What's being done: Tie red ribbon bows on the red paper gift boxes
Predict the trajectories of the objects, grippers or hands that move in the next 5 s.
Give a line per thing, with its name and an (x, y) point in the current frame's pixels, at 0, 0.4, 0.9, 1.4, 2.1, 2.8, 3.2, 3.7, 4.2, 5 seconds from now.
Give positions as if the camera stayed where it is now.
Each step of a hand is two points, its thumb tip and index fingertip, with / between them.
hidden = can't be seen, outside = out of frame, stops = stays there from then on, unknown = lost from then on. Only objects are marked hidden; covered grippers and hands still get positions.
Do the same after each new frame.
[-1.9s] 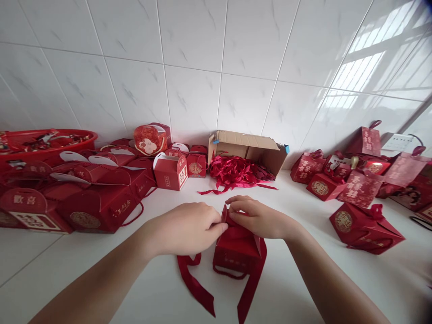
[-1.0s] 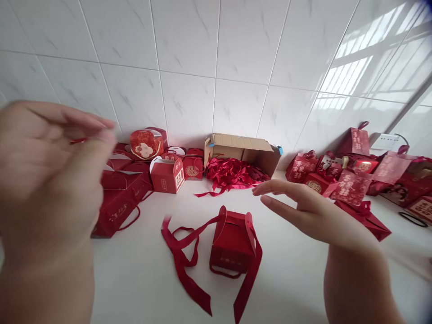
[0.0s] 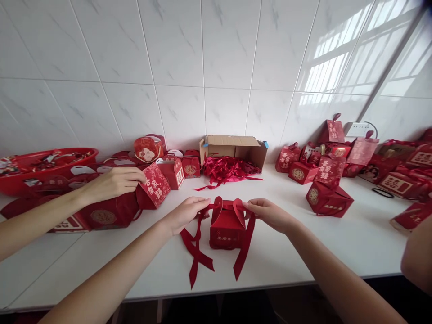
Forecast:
red satin ribbon: (228, 207) (230, 207) (229, 206) (228, 204) (229, 205) (234, 207) (233, 207) (234, 207) (234, 208) (236, 163)
left hand: (215, 200)/(212, 210) (214, 200)/(202, 213) (208, 232)/(206, 239) (187, 201)/(189, 196) (173, 179)/(169, 184) (213, 143)/(211, 144) (218, 137)/(217, 140) (217, 136)/(217, 139) (213, 139)/(214, 143) (237, 161)/(228, 153)
right hand: (244, 203)/(246, 215) (247, 204)/(254, 214) (249, 235)/(245, 231) (278, 197)/(267, 196) (290, 184)/(284, 186) (263, 140)/(258, 148) (263, 138)/(257, 146) (263, 133)/(256, 141) (269, 135)/(261, 144) (238, 165)/(229, 163)

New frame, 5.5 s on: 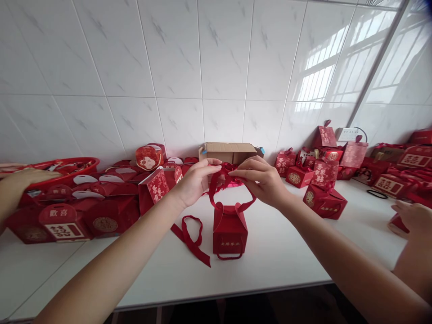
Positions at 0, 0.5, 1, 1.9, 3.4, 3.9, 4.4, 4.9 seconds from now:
red satin ribbon: (227, 176) (228, 179) (230, 210) (232, 214) (232, 219) (241, 211) (237, 211) (229, 213)
left hand: (222, 167)/(222, 163) (219, 170)/(220, 164) (181, 202)/(180, 198) (221, 213)/(218, 210) (218, 218)/(203, 222) (240, 221)/(236, 207) (229, 201)/(226, 192) (221, 208)/(215, 207)
right hand: (241, 176)/(227, 177) (246, 183)/(236, 176) (289, 211)/(286, 212) (252, 214)/(249, 221) (254, 217)/(264, 227) (257, 206)/(253, 213) (242, 213)/(238, 207) (234, 211)/(230, 215)

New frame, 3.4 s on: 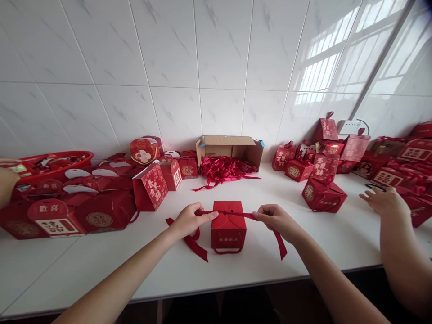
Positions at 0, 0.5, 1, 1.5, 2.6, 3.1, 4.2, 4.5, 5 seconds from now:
red satin ribbon: (229, 213) (238, 206) (235, 205) (226, 208) (232, 196) (235, 197) (230, 203) (227, 202) (231, 207)
left hand: (216, 213)/(200, 217) (238, 216)/(233, 202) (226, 196)/(223, 187) (218, 203)/(212, 202) (243, 185)/(244, 177) (228, 201)/(226, 204) (227, 204)/(226, 204) (225, 204)/(224, 200) (225, 208)/(226, 209)
right hand: (253, 212)/(262, 222) (255, 201)/(251, 208) (240, 208)/(236, 202) (232, 206)/(228, 209) (226, 205)/(231, 216) (229, 201)/(237, 206) (228, 207)/(226, 212) (227, 203)/(225, 212) (242, 213)/(236, 208)

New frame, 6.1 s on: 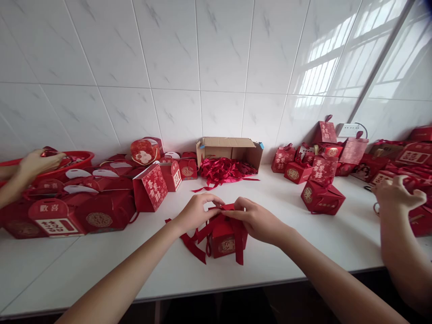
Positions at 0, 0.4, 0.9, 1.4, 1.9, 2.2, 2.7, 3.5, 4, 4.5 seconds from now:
red hexagonal gift box with cord handles: (227, 236) (227, 236) (228, 237) (228, 237) (229, 237) (229, 237) (230, 237) (232, 239) (292, 177) (292, 177)
red satin ribbon: (225, 218) (224, 221) (225, 220) (226, 221) (227, 220) (232, 217) (233, 215) (236, 217) (236, 217) (294, 169)
left hand: (221, 209)/(225, 205) (220, 205)/(225, 206) (222, 207)/(221, 216) (227, 208)/(220, 215) (233, 214)/(231, 215) (234, 213)/(229, 218) (233, 212)/(231, 212) (236, 217)/(227, 217) (237, 217)/(229, 221) (228, 211)/(226, 204)
right hand: (240, 216)/(221, 214) (235, 225)/(220, 224) (233, 227)/(220, 226) (233, 227)/(221, 227) (239, 220)/(225, 229) (244, 211)/(247, 212) (245, 209)/(248, 209) (247, 210)/(247, 204) (243, 207)/(242, 213) (256, 231)/(245, 197)

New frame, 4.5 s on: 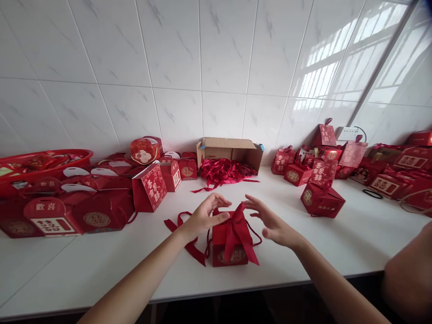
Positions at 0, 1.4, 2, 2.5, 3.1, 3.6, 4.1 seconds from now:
red satin ribbon: (190, 247) (206, 237) (228, 244) (244, 255) (259, 254) (259, 258) (259, 254)
red floral tent-shaped gift box: (149, 187) (149, 187) (149, 187) (149, 187) (153, 190) (225, 190) (229, 190)
left hand: (229, 213)/(227, 206) (211, 229)/(213, 220) (225, 290)/(234, 301) unknown
right hand: (257, 233)/(245, 199) (217, 236)/(212, 228) (235, 216)/(228, 220) (258, 209)/(255, 208) (259, 230)/(256, 233) (259, 231)/(258, 236) (257, 232)/(254, 232)

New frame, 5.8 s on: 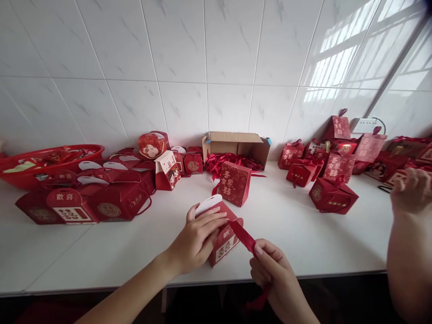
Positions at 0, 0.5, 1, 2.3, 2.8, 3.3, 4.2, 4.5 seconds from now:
red satin ribbon: (252, 248) (249, 250) (250, 247) (244, 249) (237, 243) (229, 233) (235, 236) (236, 235)
left hand: (216, 233)/(231, 223) (215, 233)/(230, 220) (217, 233)/(232, 221) (217, 235)/(230, 221) (216, 221)/(228, 222) (220, 196)/(225, 198) (214, 205)/(211, 197) (215, 206)/(211, 200)
right hand: (256, 246)/(254, 258) (255, 251)/(254, 264) (256, 249)/(251, 259) (249, 260)/(244, 259) (243, 250)/(237, 254) (234, 214)/(230, 208) (222, 200)/(228, 208) (218, 205)/(224, 213)

